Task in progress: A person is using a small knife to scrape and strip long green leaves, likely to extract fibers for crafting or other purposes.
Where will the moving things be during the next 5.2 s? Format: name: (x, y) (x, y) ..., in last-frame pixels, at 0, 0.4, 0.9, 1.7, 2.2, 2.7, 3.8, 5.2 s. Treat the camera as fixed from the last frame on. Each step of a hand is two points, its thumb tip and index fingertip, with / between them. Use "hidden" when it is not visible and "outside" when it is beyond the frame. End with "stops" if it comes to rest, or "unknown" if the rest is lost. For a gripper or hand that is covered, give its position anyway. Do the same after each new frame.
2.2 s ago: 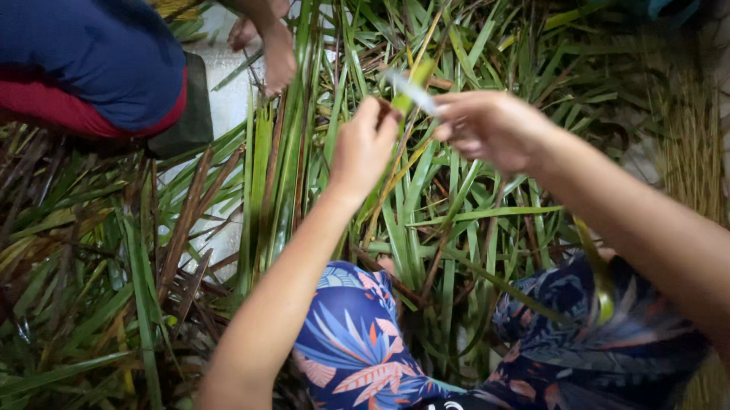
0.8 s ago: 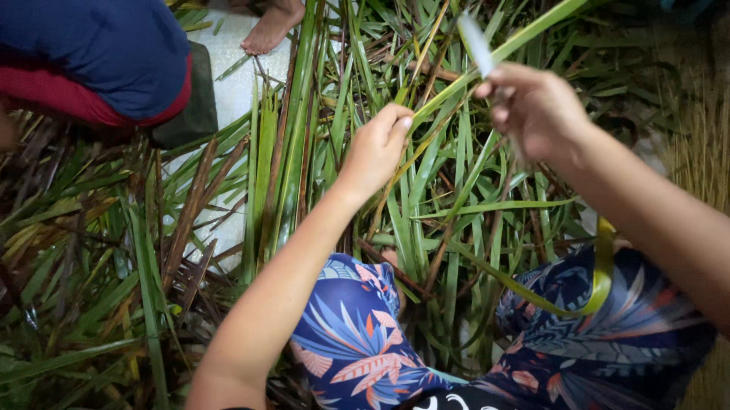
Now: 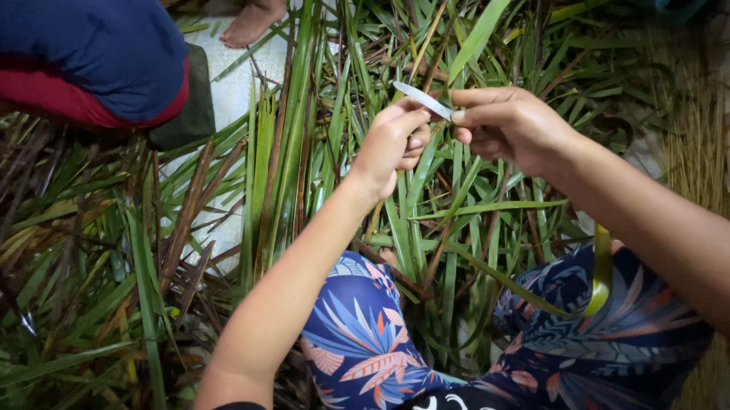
small silver knife: (447, 113) (500, 44) (483, 77) (498, 51) (540, 53) (507, 78) (529, 87) (572, 81)
long green palm leaf: (459, 66) (438, 67) (459, 102) (461, 100) (466, 79) (458, 81) (455, 87) (456, 92)
left hand: (428, 109)/(441, 106) (418, 108)/(423, 115) (430, 117)/(437, 122) (427, 124)/(437, 133) (414, 137)/(425, 138) (405, 136)/(418, 131) (420, 130)/(424, 123) (383, 135)/(393, 129)
right hand: (458, 117)/(435, 92) (496, 73)/(476, 39) (487, 95)/(474, 55) (506, 75)/(488, 46) (538, 57)/(527, 40) (499, 77)/(487, 46) (522, 68)/(510, 45) (561, 52)/(566, 47)

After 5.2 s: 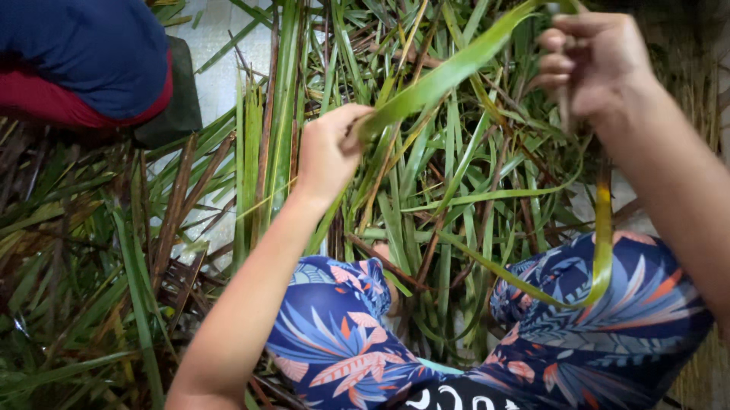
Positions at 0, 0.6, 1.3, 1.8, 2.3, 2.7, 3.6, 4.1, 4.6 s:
small silver knife: (563, 63) (463, 68) (435, 110) (462, 81) (442, 100) (488, 59) (597, 58) (444, 124) (500, 56)
long green palm leaf: (445, 77) (409, 81) (416, 84) (419, 79) (429, 67) (432, 81) (442, 71) (423, 72) (414, 64)
left hand: (371, 125)/(381, 118) (396, 104)/(400, 103) (403, 106)/(411, 110) (399, 109)/(404, 106) (406, 110)/(413, 114) (397, 123)/(403, 130) (340, 146)/(346, 152) (375, 127)/(384, 130) (362, 120)/(367, 121)
right hand: (552, 33)/(557, 26) (469, 84)/(451, 64) (436, 116)/(416, 79) (462, 92)/(433, 55) (446, 109)/(419, 69) (491, 70)/(463, 31) (594, 25)/(610, 22) (448, 131)/(417, 100) (495, 63)/(477, 34)

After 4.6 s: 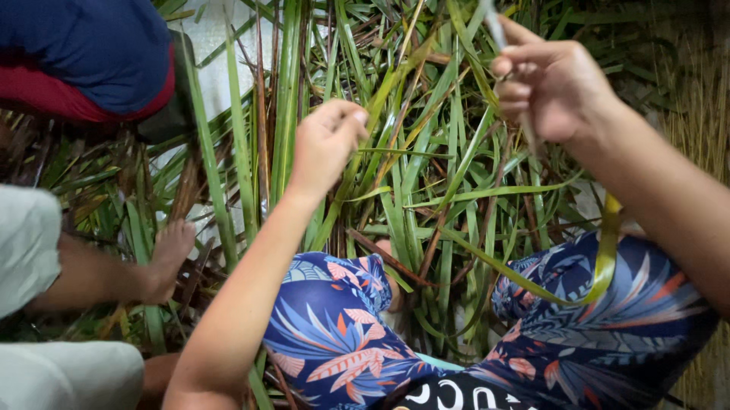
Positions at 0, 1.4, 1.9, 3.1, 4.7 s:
small silver knife: (504, 51) (442, 110) (441, 104) (442, 92) (462, 109)
long green palm leaf: (416, 59) (450, 85) (447, 84) (423, 97) (257, 147)
left hand: (364, 116)/(369, 117) (424, 123)/(431, 123) (417, 122)/(428, 126) (399, 128)/(411, 137) (395, 162)/(393, 168)
right hand: (499, 58)/(481, 29) (456, 110)/(441, 111) (453, 114)/(437, 116) (450, 98)/(425, 87) (448, 124)/(448, 112)

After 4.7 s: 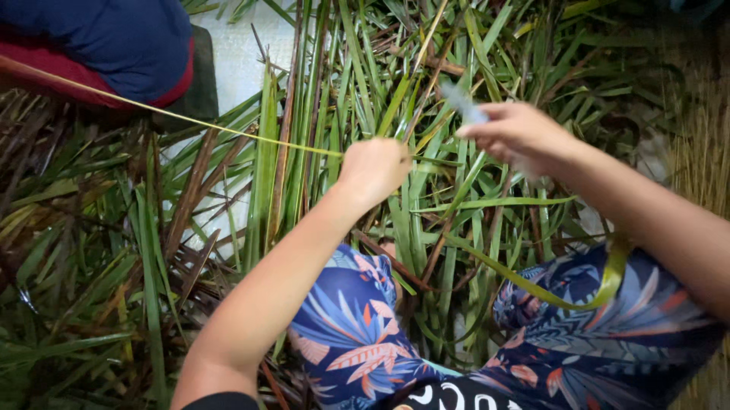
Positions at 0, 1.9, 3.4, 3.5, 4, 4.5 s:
small silver knife: (477, 117) (630, 118) (528, 34) (539, 45) (497, 159) (461, 108)
long green palm leaf: hidden (363, 149) (449, 58) (451, 60) (395, 50) (458, 61)
left hand: (407, 165)/(405, 171) (328, 213)/(325, 210) (419, 101)/(421, 110) (417, 105)/(414, 101) (387, 88)/(389, 93) (438, 95)/(443, 97)
right hand: (463, 131)/(463, 120) (605, 114)/(595, 108) (527, 67)/outside (537, 78)/outside (501, 161)/(498, 119) (462, 117)/(431, 86)

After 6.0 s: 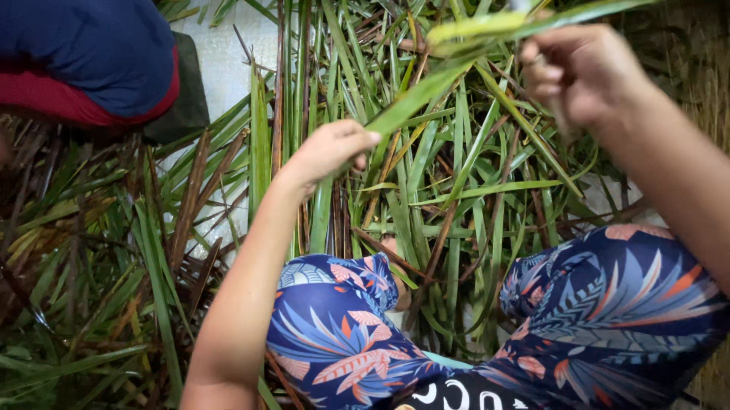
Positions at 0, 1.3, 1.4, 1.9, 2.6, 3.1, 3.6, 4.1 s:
small silver knife: (543, 63) (538, 64) (530, 66) (479, 89) (490, 83) (594, 54) (435, 98) (634, 31)
long green palm leaf: (428, 89) (448, 81) (445, 86) (429, 104) (436, 107) (398, 126) (419, 110) (480, 54)
left hand: (378, 142)/(375, 152) (385, 140)/(387, 152) (384, 150)/(383, 159) (412, 131)/(411, 142) (412, 129)/(414, 138) (345, 160)/(345, 170) (411, 140)/(418, 131) (358, 151)/(359, 160)
right hand: (529, 50)/(529, 42) (523, 47)/(516, 45) (524, 53)/(524, 50) (475, 82)/(460, 82) (493, 78)/(484, 79) (601, 38)/(590, 31) (446, 104)/(442, 113) outside

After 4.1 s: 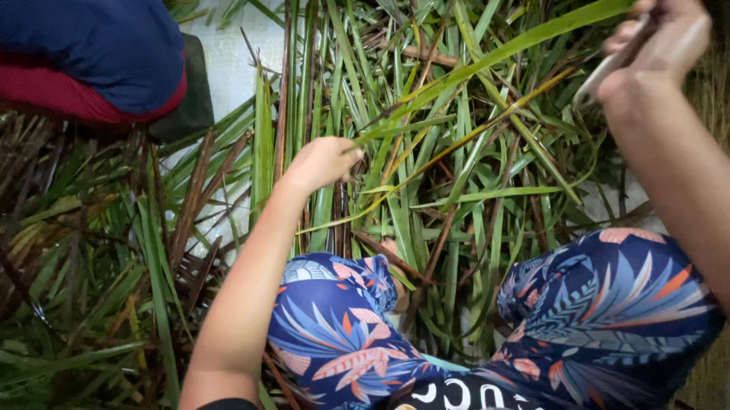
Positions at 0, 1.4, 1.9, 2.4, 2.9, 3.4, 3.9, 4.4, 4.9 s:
small silver knife: (627, 48) (436, 115) (429, 119) (474, 79) (460, 60) (538, 49) (447, 96) (496, 63) (479, 94)
long green palm leaf: (479, 66) (445, 86) (442, 80) (420, 75) (432, 88) (456, 75) (427, 96) (444, 87) (439, 91)
left hand: (360, 158)/(360, 166) (417, 111)/(426, 116) (408, 111)/(421, 98) (401, 107)/(409, 117) (411, 119)/(416, 125) (405, 132)/(414, 141) (414, 115)/(422, 116) (411, 125)/(417, 132) (420, 116)/(427, 113)
right hand: (643, 2)/(642, 15) (444, 121)/(413, 91) (434, 125)/(423, 114) (478, 87)/(455, 48) (473, 87)/(459, 55) (525, 34)/(546, 37) (457, 109)/(439, 79) (499, 66)/(484, 32) (473, 91)/(481, 88)

